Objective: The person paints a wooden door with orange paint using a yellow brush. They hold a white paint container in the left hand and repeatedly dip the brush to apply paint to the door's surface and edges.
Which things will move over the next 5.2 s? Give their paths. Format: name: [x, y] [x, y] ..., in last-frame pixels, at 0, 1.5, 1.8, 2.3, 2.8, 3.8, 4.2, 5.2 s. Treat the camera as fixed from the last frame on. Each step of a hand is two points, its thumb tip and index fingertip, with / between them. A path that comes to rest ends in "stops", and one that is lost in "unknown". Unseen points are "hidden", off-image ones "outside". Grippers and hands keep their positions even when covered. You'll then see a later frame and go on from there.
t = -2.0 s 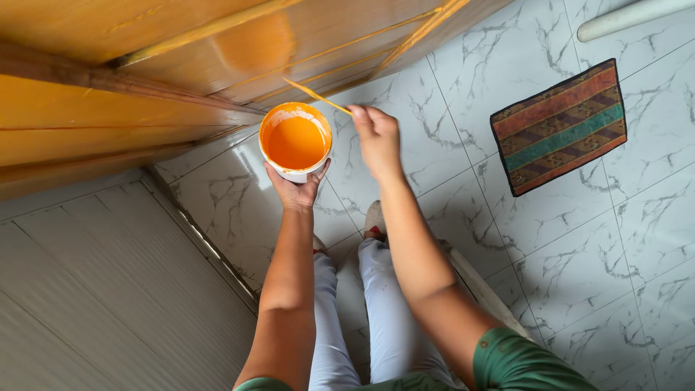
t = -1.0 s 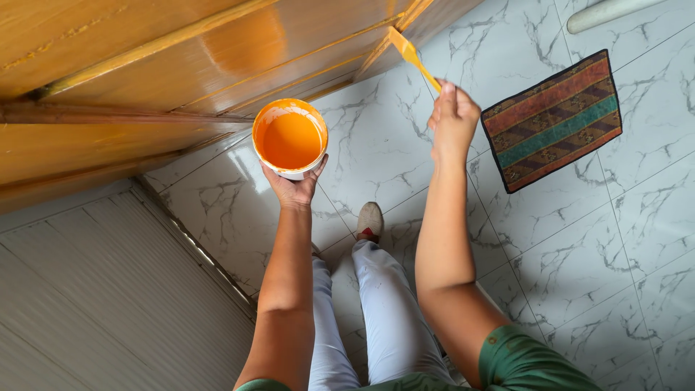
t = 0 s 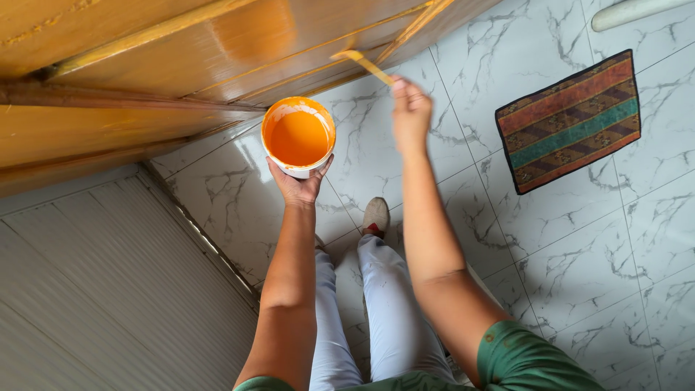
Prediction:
yellow paintbrush: [369, 66] [327, 133] [324, 129] [278, 89] [322, 87] [394, 61] [389, 51] [293, 110]
right hand: [397, 84]/[389, 81] [363, 134]/[357, 130] [353, 137]/[345, 123] [317, 100]/[310, 90] [353, 103]/[348, 93] [416, 86]/[413, 73] [411, 73]/[408, 61] [333, 124]/[326, 115]

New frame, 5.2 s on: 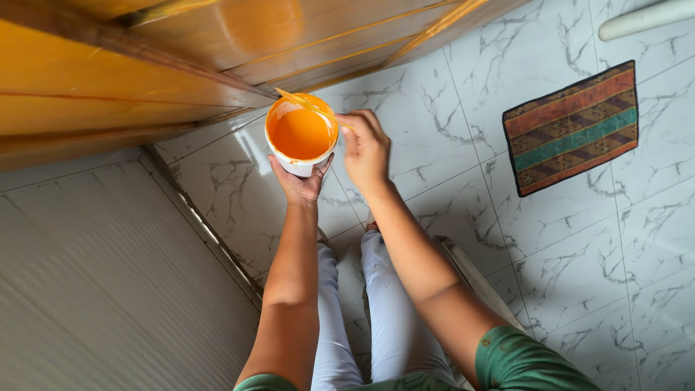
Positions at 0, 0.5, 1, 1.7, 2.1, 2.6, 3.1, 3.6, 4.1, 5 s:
yellow paintbrush: [311, 108] [361, 61] [321, 105] [427, 52] [303, 97] [397, 59] [382, 75] [395, 79] [388, 92] [428, 72]
left hand: [266, 156]/[292, 135] [259, 156]/[286, 135] [262, 155]/[289, 133] [258, 154]/[285, 132] [264, 150]/[291, 130] [258, 147]/[289, 127] stops
right hand: [350, 125]/[344, 115] [387, 84]/[385, 72] [358, 123]/[354, 114] [441, 80]/[442, 66] [349, 124]/[342, 114] [419, 87]/[418, 72] [411, 107]/[411, 93] [423, 111]/[423, 95] [416, 117]/[419, 102] [438, 116]/[443, 101]

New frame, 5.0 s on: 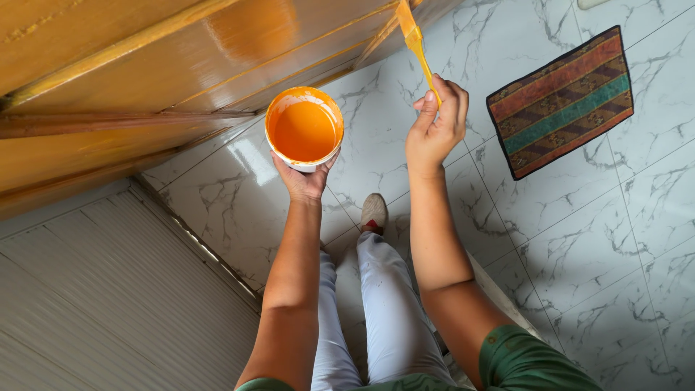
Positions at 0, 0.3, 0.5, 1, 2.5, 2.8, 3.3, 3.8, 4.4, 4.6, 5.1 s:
yellow paintbrush: [416, 48] [391, 53] [389, 74] [411, 68] [407, 68] [410, 47] [369, 47] [332, 65] [343, 62] [408, 25] [388, 31]
left hand: [268, 146]/[298, 125] [269, 145]/[298, 125] [268, 146]/[297, 125] [267, 145]/[296, 125] [272, 145]/[301, 125] [273, 148]/[302, 127] [283, 153]/[308, 129] stops
right hand: [434, 91]/[436, 75] [408, 99]/[407, 86] [404, 110]/[402, 98] [428, 99]/[427, 85] [426, 97]/[423, 80] [429, 76]/[427, 61] [400, 78]/[389, 59] [371, 80]/[363, 70] [381, 77]/[373, 66] [425, 50]/[423, 36] [410, 55]/[405, 39]

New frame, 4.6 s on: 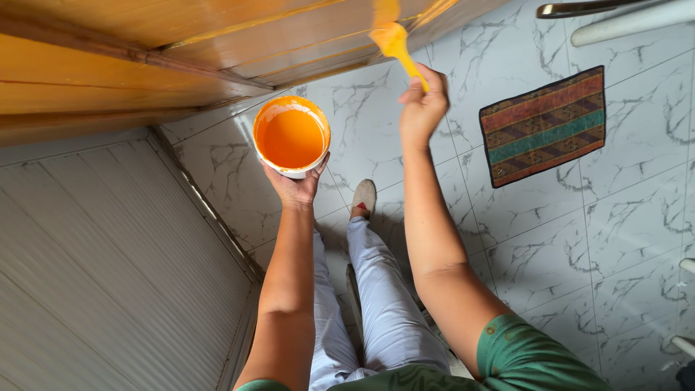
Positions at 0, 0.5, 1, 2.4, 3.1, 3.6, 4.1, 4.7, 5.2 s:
white container of orange paint: [291, 136] [296, 136] [288, 139] [269, 143] [270, 142] stops
yellow paintbrush: [402, 54] [381, 55] [311, 86] [298, 90] [295, 78] [313, 80] [411, 44] [334, 61] [322, 82]
left hand: [259, 153]/[289, 132] [262, 153]/[291, 132] [256, 154]/[285, 133] [244, 162]/[270, 141] [243, 160]/[269, 138] [244, 159]/[271, 139] stops
right hand: [414, 80]/[414, 67] [399, 82]/[396, 67] [341, 106]/[335, 95] [332, 111]/[326, 101] [329, 104]/[323, 95] [347, 107]/[340, 96] [421, 74]/[418, 59] [360, 89]/[352, 74] [356, 111]/[350, 99]

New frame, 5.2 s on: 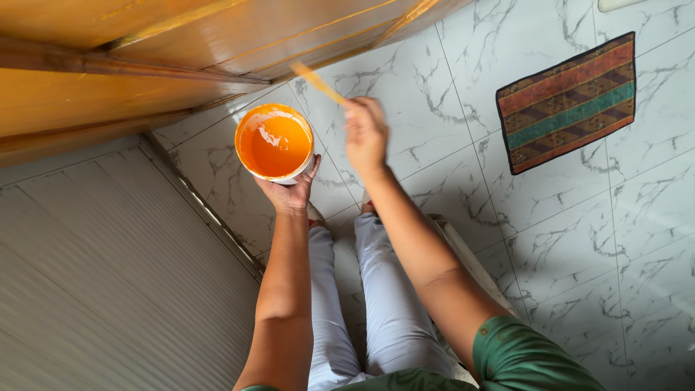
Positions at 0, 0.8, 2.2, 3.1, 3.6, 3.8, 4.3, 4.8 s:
white container of orange paint: [275, 143] [279, 141] [277, 143] [273, 140] [274, 141] [271, 141] [286, 140] [290, 138]
yellow paintbrush: [321, 86] [308, 91] [361, 71] [406, 87] [399, 50] [392, 70] [444, 71] [398, 70]
left hand: [252, 162]/[278, 140] [254, 159]/[282, 136] [252, 159]/[281, 138] [248, 158]/[278, 136] [250, 159]/[280, 137] [246, 158]/[278, 137] [256, 151]/[288, 132] [258, 148]/[291, 131]
right hand: [357, 112]/[351, 100] [352, 116]/[345, 107] [393, 100]/[390, 89] [420, 112]/[422, 103] [406, 85]/[409, 75] [402, 102]/[404, 93] [434, 118]/[448, 95] [400, 122]/[409, 91]

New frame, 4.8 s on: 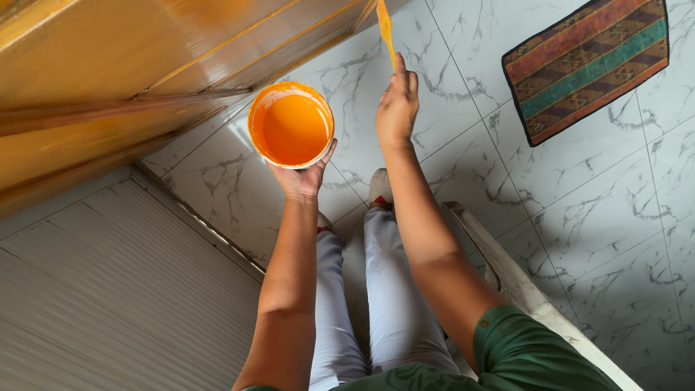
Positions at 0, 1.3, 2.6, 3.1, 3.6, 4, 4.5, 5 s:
white container of orange paint: [291, 125] [297, 125] [294, 134] [250, 149] [242, 167] [248, 167] [252, 164] [252, 157]
yellow paintbrush: [387, 33] [399, 26] [397, 30] [308, 35] [263, 77] [269, 73] [288, 87] [350, 26]
left hand: [262, 140]/[291, 118] [267, 137]/[297, 116] [265, 146]/[294, 123] [234, 170]/[261, 141] [228, 187]/[251, 158] [229, 187]/[256, 157] [235, 180]/[262, 153] [236, 173]/[264, 149]
right hand: [397, 86]/[402, 52] [404, 78]/[411, 47] [397, 84]/[406, 46] [329, 97]/[328, 57] [301, 121]/[284, 92] [306, 102]/[289, 77] [320, 106]/[309, 87] [372, 63]/[363, 36]

